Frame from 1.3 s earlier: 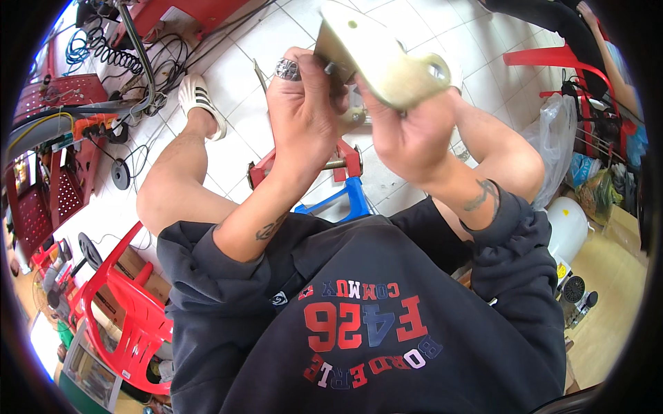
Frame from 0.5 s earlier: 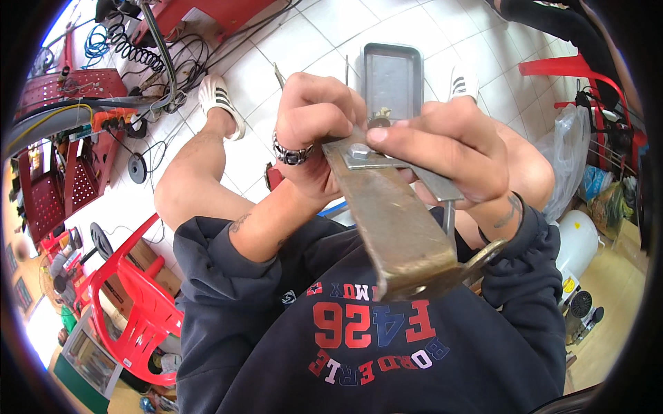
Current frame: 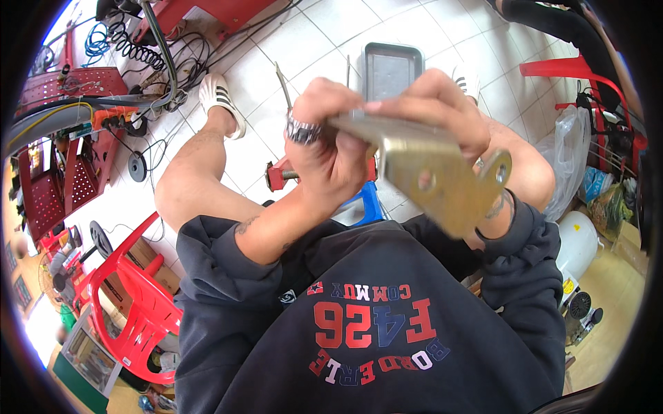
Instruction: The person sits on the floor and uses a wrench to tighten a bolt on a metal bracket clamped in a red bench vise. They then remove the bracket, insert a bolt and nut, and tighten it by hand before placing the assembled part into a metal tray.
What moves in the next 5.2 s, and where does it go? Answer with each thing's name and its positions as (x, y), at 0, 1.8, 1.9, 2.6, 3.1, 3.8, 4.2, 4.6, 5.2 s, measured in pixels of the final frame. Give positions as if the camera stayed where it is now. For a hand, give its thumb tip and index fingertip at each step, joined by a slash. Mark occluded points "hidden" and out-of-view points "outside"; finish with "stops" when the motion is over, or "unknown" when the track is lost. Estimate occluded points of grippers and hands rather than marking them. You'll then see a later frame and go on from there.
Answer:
brass-colored U-shaped metal bracket: (409, 155) (339, 45) (339, 45) (341, 37) (336, 81) (358, 80) (364, 73) (368, 67) (374, 77)
gray slotted T-shaped metal plate: (357, 115) (370, 45) (370, 44) (379, 60) (319, 57) (326, 74) (330, 70) (327, 61) (338, 76)
silver combination wrench: hidden (364, 60) (363, 61) (453, 68) (396, 47) (404, 67) (400, 63) (431, 35) (437, 67)
small silver hex bolt: (355, 113) hidden hidden (332, 51) (343, 74) (355, 72) (370, 77) (368, 61) (378, 78)
left hand: (364, 113)/(359, 101) (365, 67)/(344, 74) (365, 66)/(343, 75) (308, 48)/(342, 73) (256, 72)/(378, 65) (306, 47)/(375, 60) (344, 65)/(356, 70) (338, 53)/(355, 53) (350, 66)/(372, 66)
right hand: (387, 121)/(370, 103) (371, 77)/(380, 114) (370, 79)/(380, 116) (445, 69)/(427, 106) (390, 64)/(384, 59) (398, 81)/(407, 76) (357, 93)/(379, 86) (421, 45)/(395, 61) (463, 23)/(441, 21)

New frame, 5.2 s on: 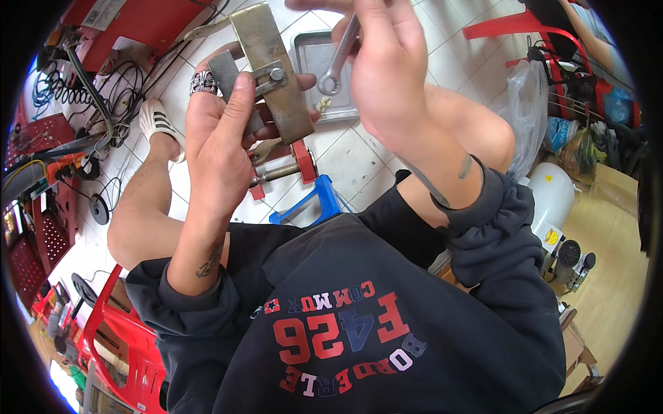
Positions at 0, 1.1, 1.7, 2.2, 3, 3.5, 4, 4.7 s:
brass-colored U-shaped metal bracket: (272, 75) (240, 82) (247, 80) (284, 91) (256, 79) (256, 91) (260, 94) (337, 141)
gray slotted T-shaped metal plate: (232, 85) (203, 91) (209, 94) (242, 84) (222, 91) (220, 93) (220, 90) (314, 134)
silver combination wrench: (345, 43) (317, 53) (322, 57) (346, 41) (338, 69) (335, 57) (329, 54) (319, 98)
small silver hex bolt: (277, 75) (241, 72) (264, 77) (284, 82) (253, 71) (253, 78) (258, 84) (341, 141)
left hand: (237, 71)/(271, 62) (228, 73)/(245, 67) (252, 78)/(247, 66) (280, 80)/(276, 64) (203, 75)/(235, 65) (200, 75)/(246, 58) (256, 83)/(256, 71) (346, 149)/(330, 126)
right hand: outside (330, 29)/(329, 36) (339, 24)/(337, 32) (383, 12)/outside (391, 48)/(410, 54) (389, 32)/(417, 45) (372, 15)/(397, 20) (295, 65)/(281, 24)

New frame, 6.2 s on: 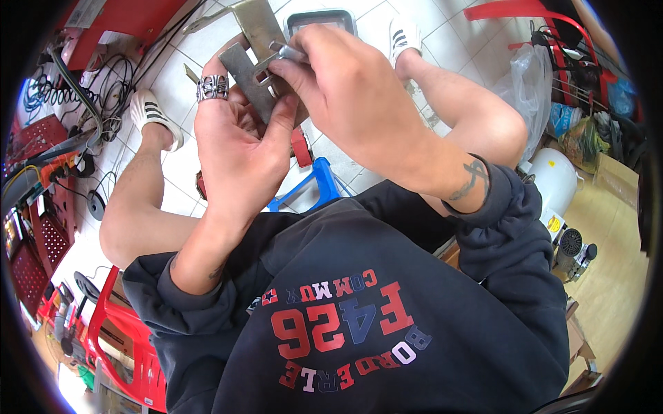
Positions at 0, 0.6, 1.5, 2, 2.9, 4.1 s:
brass-colored U-shaped metal bracket: (266, 47) (260, 45) (268, 68) (261, 51) (272, 64) (273, 68)
gray slotted T-shaped metal plate: (249, 79) (243, 75) (228, 65) (220, 62) (229, 64) (232, 64)
silver combination wrench: (290, 54) (295, 35) (292, 30) (292, 43) (296, 27) (284, 36)
left hand: (297, 96)/(262, 50) (290, 93)/(260, 69) (258, 76)/(240, 47) (243, 63)/(252, 49) (248, 66)/(259, 54) (260, 71)/(264, 62)
right hand: (283, 70)/(302, 57) (275, 60)/(297, 57) (266, 60)/(292, 44) (270, 57)/(289, 39) (273, 54)/(284, 31) (272, 54)/(285, 39)

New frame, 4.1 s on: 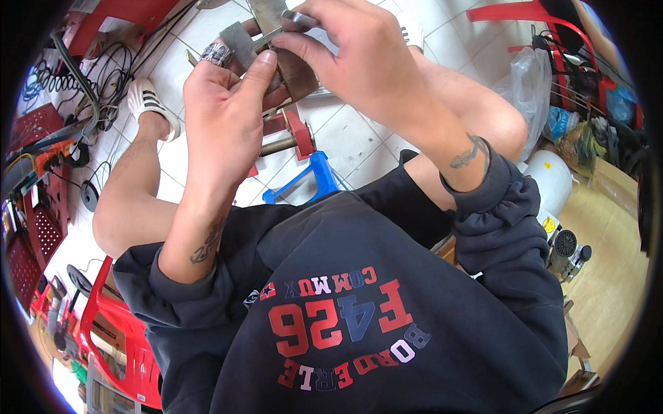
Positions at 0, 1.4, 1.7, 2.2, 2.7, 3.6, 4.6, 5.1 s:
silver combination wrench: (300, 20) (335, 20) (329, 4) (307, 35) (302, 35) (295, 37) (302, 27) (296, 29)
left hand: (272, 54)/(275, 46) (258, 42)/(271, 32) (261, 39)/(276, 29) (267, 46)/(278, 36) (265, 45)/(279, 42) stops
right hand: (287, 36)/(301, 23) (287, 36)/(304, 22) (289, 35)/(307, 13) (299, 48)/(300, 31) (291, 47)/(298, 37) (283, 53)/(288, 35) (287, 53)/(300, 44) (286, 52)/(297, 40)

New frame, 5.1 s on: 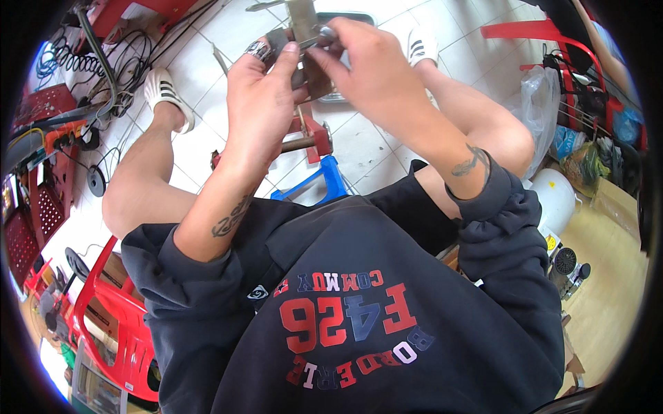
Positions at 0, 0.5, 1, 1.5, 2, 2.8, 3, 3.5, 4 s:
brass-colored U-shaped metal bracket: (309, 47) (309, 47) (305, 44) (307, 40) (296, 50) (298, 21) (299, 15) (281, 13) (288, 27)
gray slotted T-shaped metal plate: (282, 47) (284, 47) (275, 46) (270, 42) (264, 53) (256, 32) (254, 33) (251, 34) (257, 40)
silver combination wrench: (327, 33) (327, 37) (326, 36) (342, 52) (347, 55) (380, 7) (382, 4) (330, 23) (336, 7)
small silver hex bolt: hidden hidden (311, 42) (308, 38) (259, 58) (293, 25) (296, 26) (301, 28) (307, 31)
left hand: (292, 45)/(305, 41) (293, 46)/(303, 44) (284, 42)/(297, 38) (280, 36)/(292, 37) (223, 41)/(270, 17) (277, 34)/(258, 13) (279, 37)/(284, 39) (275, 36)/(282, 33) (273, 44)/(278, 37)
right hand: (317, 53)/(327, 43) (314, 52)/(328, 41) (315, 56)/(323, 38) (294, 73)/(314, 41) (315, 79)/(322, 30) (329, 33)/outside (328, 29)/outside (305, 40)/(319, 23) (297, 34)/(323, 16)

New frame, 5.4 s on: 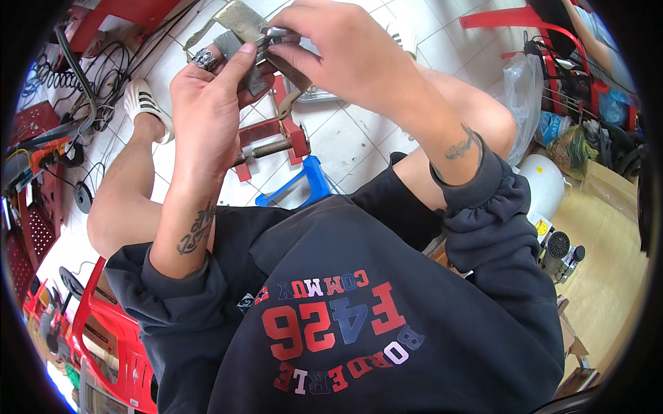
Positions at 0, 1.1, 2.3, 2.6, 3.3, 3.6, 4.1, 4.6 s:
brass-colored U-shaped metal bracket: (259, 36) (271, 26) (274, 36) (270, 28) (268, 55) (284, 54) (274, 49) hidden
gray slotted T-shaped metal plate: (234, 49) (225, 47) (245, 45) (238, 45) (253, 49) hidden hidden hidden
silver combination wrench: (282, 37) (330, 5) (353, 15) (349, 22) (282, 64) (298, 57) (297, 42) hidden
small silver hex bolt: hidden (242, 18) (306, 28) (307, 21) hidden hidden hidden hidden
left hand: (249, 45)/(257, 46) (201, 37)/(240, 37) (237, 34)/(249, 29) (263, 35)/(229, 19) (221, 33)/(285, 36) (223, 29)/(300, 36) (201, 31)/(294, 22) (329, 0)/(328, 14)
right hand: (276, 44)/(287, 34) (300, 5)/(310, 28) (312, 0)/(305, 26) (306, 18)/(307, 22) (255, 76)/(262, 53) (257, 62)/(263, 48) (265, 60)/(293, 37) outside

